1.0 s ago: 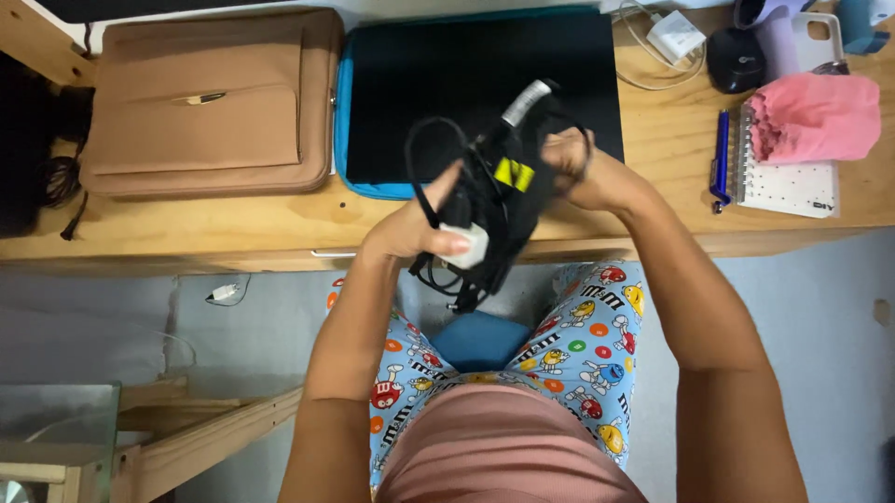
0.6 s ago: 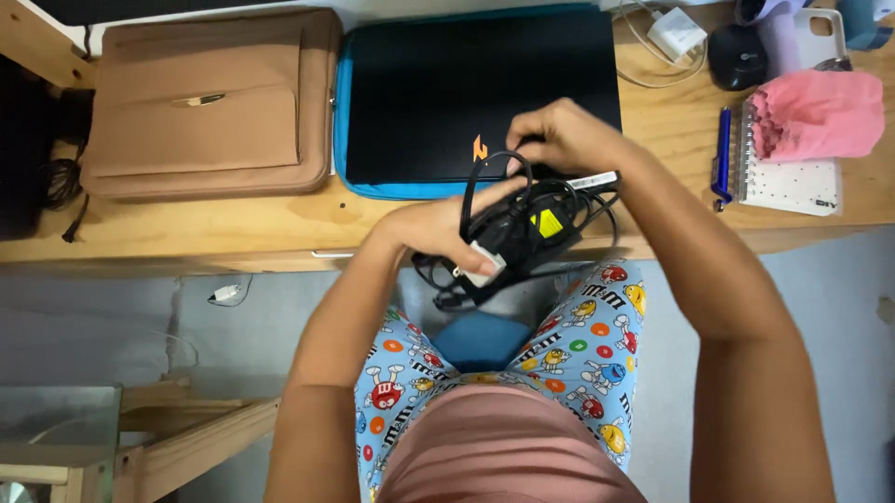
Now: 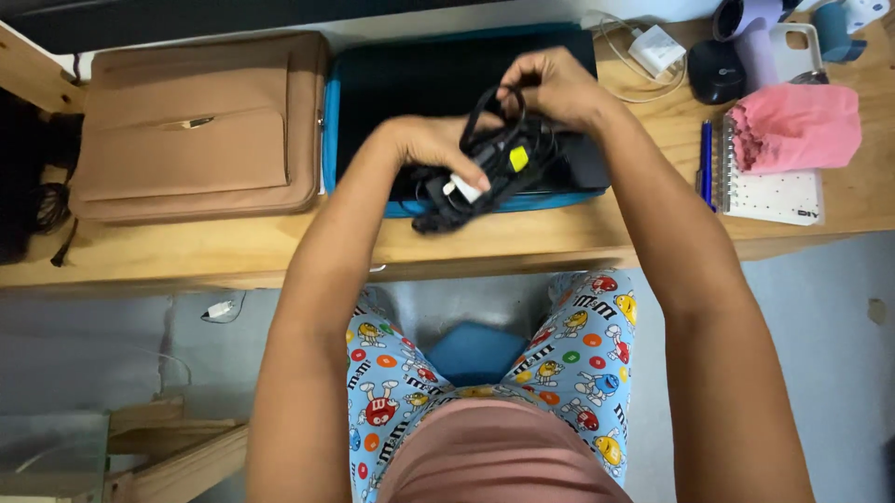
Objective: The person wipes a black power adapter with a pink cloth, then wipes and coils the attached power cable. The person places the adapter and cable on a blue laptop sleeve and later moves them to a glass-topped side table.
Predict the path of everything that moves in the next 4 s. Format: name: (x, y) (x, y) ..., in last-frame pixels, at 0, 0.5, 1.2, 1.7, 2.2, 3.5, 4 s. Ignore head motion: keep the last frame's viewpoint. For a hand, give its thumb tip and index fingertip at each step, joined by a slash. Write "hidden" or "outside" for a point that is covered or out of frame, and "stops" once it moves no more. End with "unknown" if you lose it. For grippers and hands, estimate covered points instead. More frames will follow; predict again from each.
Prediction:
black power adapter with coiled cable: (492, 170) (488, 131) (491, 130) (501, 128) (503, 138) (515, 148) (516, 144)
left hand: (480, 184)/(505, 141) (483, 131)/(475, 51) (473, 103)/(476, 69) (499, 136)/(482, 80) (509, 139)/(487, 119) (494, 188)/(493, 122) (491, 185)/(496, 122)
right hand: (502, 102)/(502, 91) (518, 78)/(508, 59) (526, 67)/(502, 54) (521, 65)/(499, 59) (490, 88)/(465, 73) (491, 182)/(486, 181) (500, 200)/(489, 182)

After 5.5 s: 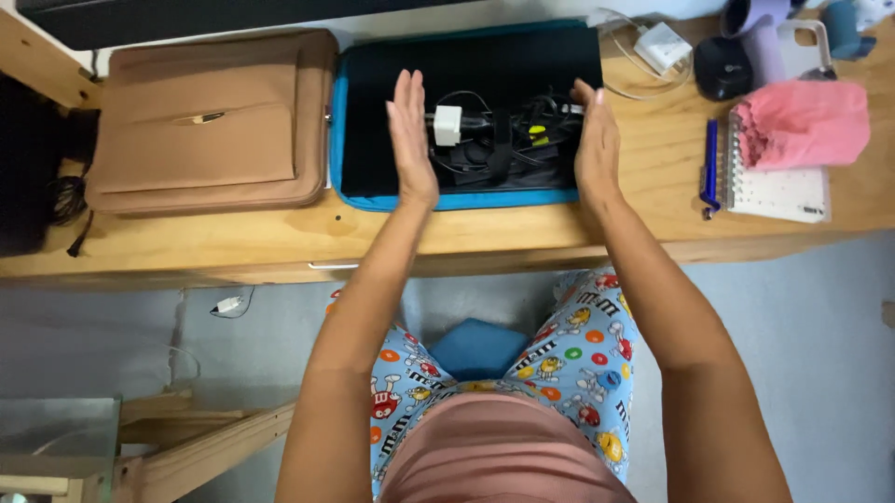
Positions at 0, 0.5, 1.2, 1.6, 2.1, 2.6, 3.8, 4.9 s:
black power adapter with coiled cable: (509, 138) (530, 146) (528, 164) (387, 218) (87, 401) outside outside outside
left hand: (389, 111)/(399, 74) (410, 120)/(427, 110) (498, 155)/(509, 135) (358, 234)/(356, 198) (64, 449)/(36, 415) outside outside outside
right hand: (607, 98)/(580, 81) (632, 119)/(645, 99) (560, 179)/(567, 149) (418, 230)/(412, 191) (105, 399)/(73, 369) outside outside outside

